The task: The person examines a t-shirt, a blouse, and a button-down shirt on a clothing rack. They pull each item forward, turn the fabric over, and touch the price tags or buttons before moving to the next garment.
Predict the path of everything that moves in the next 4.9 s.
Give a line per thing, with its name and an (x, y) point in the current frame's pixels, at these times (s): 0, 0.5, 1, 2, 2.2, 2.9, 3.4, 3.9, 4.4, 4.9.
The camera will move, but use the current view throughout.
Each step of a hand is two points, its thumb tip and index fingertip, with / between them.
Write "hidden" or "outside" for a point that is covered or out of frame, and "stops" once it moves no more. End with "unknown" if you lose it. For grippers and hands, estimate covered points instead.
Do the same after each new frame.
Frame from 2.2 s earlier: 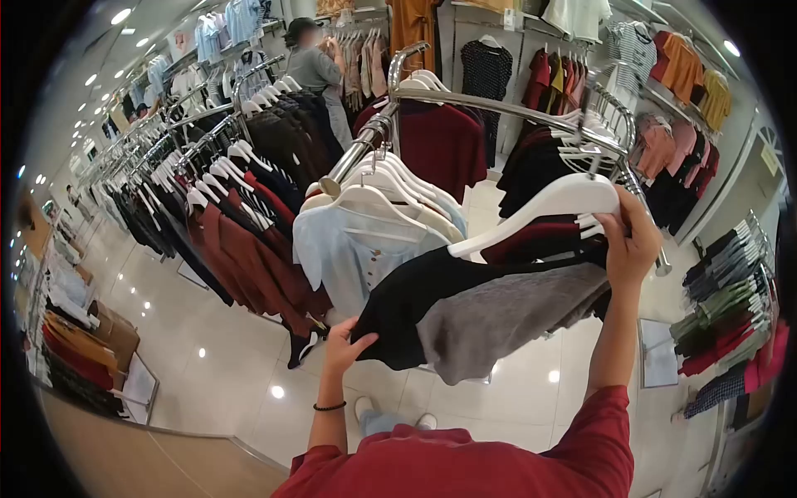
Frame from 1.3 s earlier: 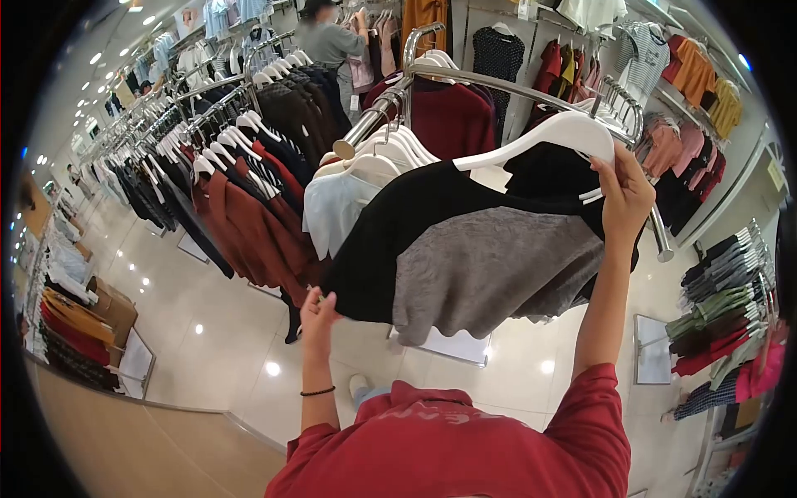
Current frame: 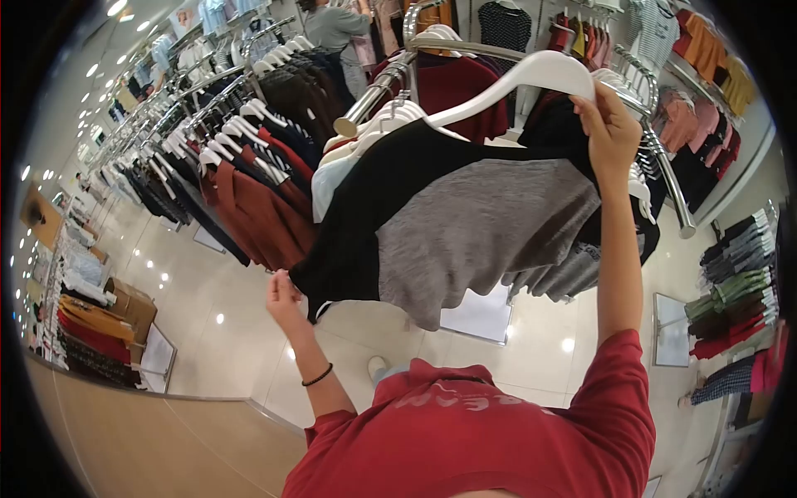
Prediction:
grey raglan t-shirt with black sleeves on white hanger: (473, 218) (461, 234) (541, 290) (434, 236) (414, 220) (355, 201) (344, 216) (341, 224) (343, 231) (349, 232)
left hand: (278, 274)/(286, 268) (346, 222)/(334, 191) (529, 401)/(580, 337) (360, 128)/(346, 123) (333, 127)/(321, 122) (288, 134)/(279, 129) (296, 142)/(289, 135) (291, 151)/(284, 143) (295, 153)/(288, 144) (295, 156)/(291, 148)
right hand: (575, 95)/(581, 80) (515, 89)/(528, 63) (552, 119)/(562, 95) (563, 187)/(552, 162) (527, 161)/(520, 147) (452, 136)/(455, 132) (449, 155)/(454, 151) (445, 167)/(450, 163) (446, 172)/(453, 168) (447, 170)/(457, 168)

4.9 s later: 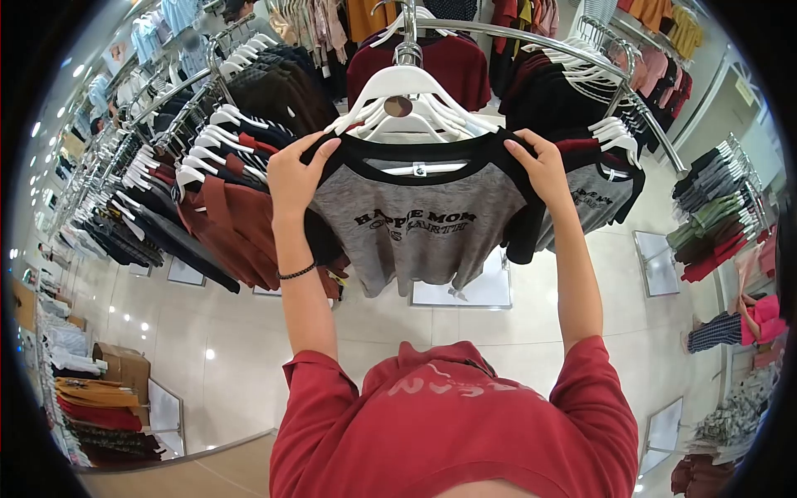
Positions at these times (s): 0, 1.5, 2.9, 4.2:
grey raglan t-shirt with black sleeves on white hanger: (416, 218) (417, 209) (414, 213) (498, 174)
left hand: (335, 142)/(322, 135) (295, 191)/(294, 183) (265, 249)/(266, 245) (456, 20)/(435, 24)
right hand: (508, 143)/(508, 140) (494, 128)/(499, 118) (504, 133)/(505, 125) (608, 144)/(611, 132)

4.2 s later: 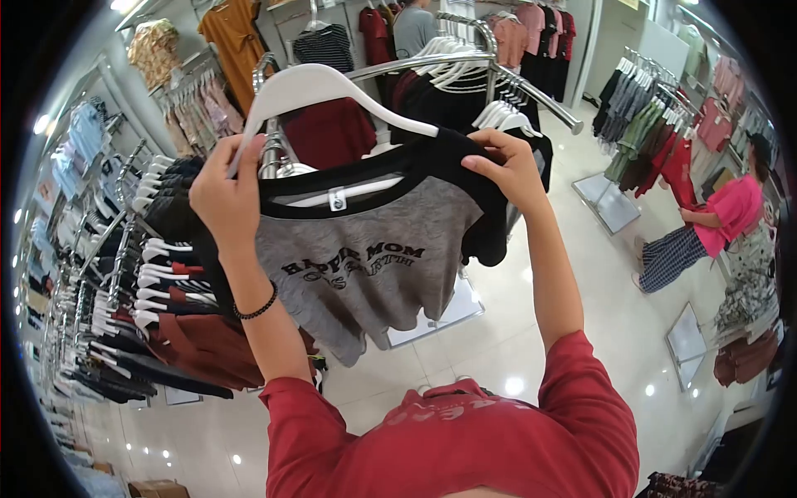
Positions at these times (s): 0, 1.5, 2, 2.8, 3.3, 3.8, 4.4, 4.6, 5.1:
grey raglan t-shirt with black sleeves on white hanger: (355, 255) (412, 197) (387, 192) (357, 193) (382, 194) (402, 198) (405, 189) (403, 190) (391, 181)
left hand: (259, 136)/(250, 143) (255, 65)/(238, 79) (246, 11)/(229, 40) (190, 63)/(165, 78) (225, 53)/(193, 70) (239, 29)/(218, 45) (264, 17)/(233, 35) (266, 19)/(237, 37) (257, 25)/(236, 39)
right hand: (462, 161)/(464, 144) (581, 166)/(566, 157) (475, 257)/(462, 211) (496, 250)/(503, 261) (498, 252)/(485, 254) (497, 265)/(483, 237) (499, 227)/(480, 224) (496, 222)/(477, 219) (492, 200)/(466, 206)

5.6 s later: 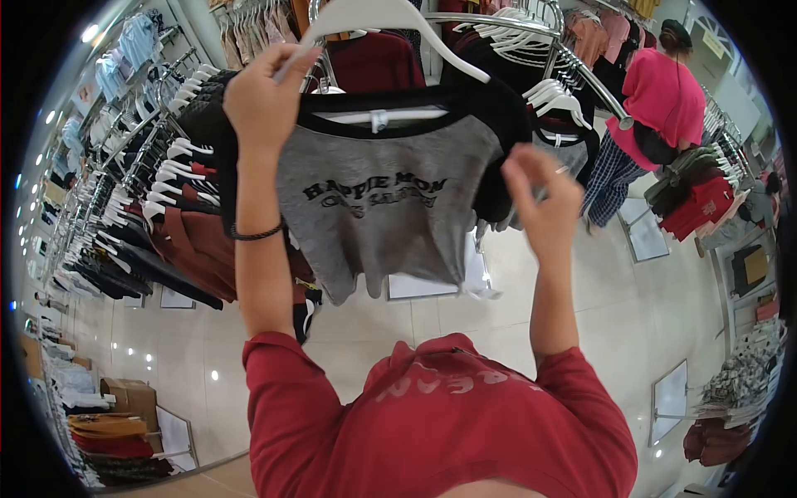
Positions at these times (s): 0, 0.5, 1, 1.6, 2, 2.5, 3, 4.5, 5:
grey raglan t-shirt with black sleeves on white hanger: (377, 193) (393, 219) (423, 186) (429, 178) (418, 209) (404, 237) (412, 243) (451, 269) (475, 293)
left hand: (318, 49)/(302, 57) (296, 136)/(267, 116) (381, 300)/(379, 290) (312, 301)/(318, 293) (296, 330)/(311, 316) (309, 352)/(317, 317) (332, 330)/(326, 303) (437, 369)/(437, 315) (339, 271)/(307, 235)
right hand: (507, 166)/(519, 153) (458, 101)/(470, 87) (489, 5)/(499, 1) (532, 15)/(540, 13) (530, 45)/(535, 41) (510, 56)/(518, 53) (506, 61)/(520, 52) (464, 118)/(476, 109) (513, 140)/(492, 135)

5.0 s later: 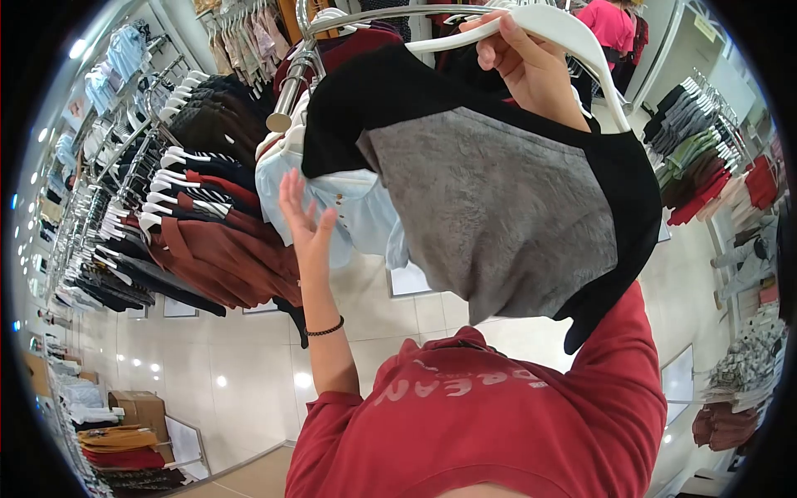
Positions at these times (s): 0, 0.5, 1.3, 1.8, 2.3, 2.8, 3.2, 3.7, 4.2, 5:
grey raglan t-shirt with black sleeves on white hanger: (498, 199) (491, 177) (482, 178) (505, 170) (504, 184) (516, 185) (537, 202) (467, 217) (449, 159) (426, 178)
left hand: (332, 204)/(296, 174) (381, 259)/(378, 236) (357, 301)/(349, 299) (367, 283)/(369, 285) (295, 269)/(316, 252) (319, 275)/(321, 254) (383, 289)/(380, 276) (344, 251)/(374, 238) (393, 292)/(397, 250) (340, 289)/(344, 285)
right hand: (507, 16)/(485, 16) outside/(557, 1) outside/(546, 17) (606, 17)/(591, 25) (635, 61)/(616, 58) (642, 77)/(623, 70) (590, 74)/(583, 73) (506, 61)/(518, 49) outside (484, 17)/(495, 17)

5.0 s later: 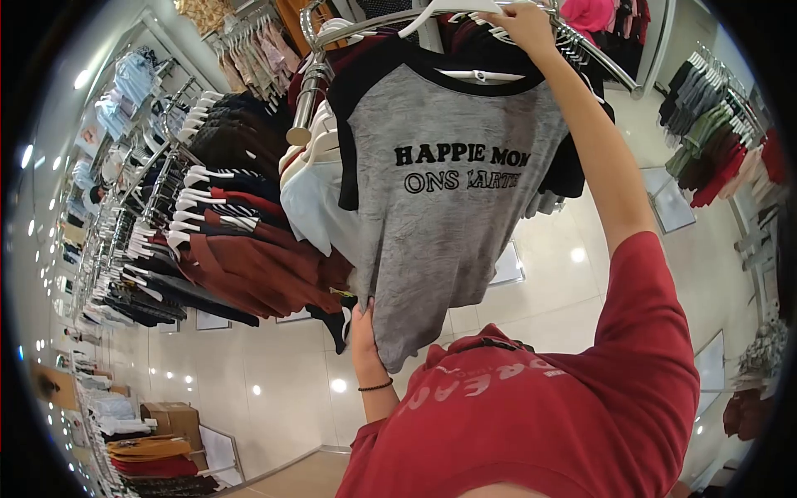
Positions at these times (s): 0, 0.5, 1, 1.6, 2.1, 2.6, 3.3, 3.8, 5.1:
grey raglan t-shirt with black sleeves on white hanger: (448, 181) (448, 200) (492, 221) (565, 217) (540, 208) (543, 193) (536, 165) stops
light blue buttoned blouse: (318, 209) (318, 209) (318, 209) (318, 209) (318, 209) (318, 209) (371, 205) (355, 213) (362, 198)
left hand: (371, 295)/(376, 292) (402, 308)/(400, 309) (433, 316)/(429, 310) (481, 307)/(476, 310) (473, 313)/(469, 316) (477, 306)/(479, 308) (431, 334)/(434, 334) (415, 369)/(416, 369) (391, 360)/(389, 361)
right hand: (486, 14)/(497, 12) (468, 43)/(490, 46) (553, 118)/(560, 118) (629, 124)/(632, 124) (599, 121)/(599, 120) (594, 153)/(609, 143) (408, 135)/(407, 124) (400, 157)/(396, 154) (409, 116)/(422, 113)

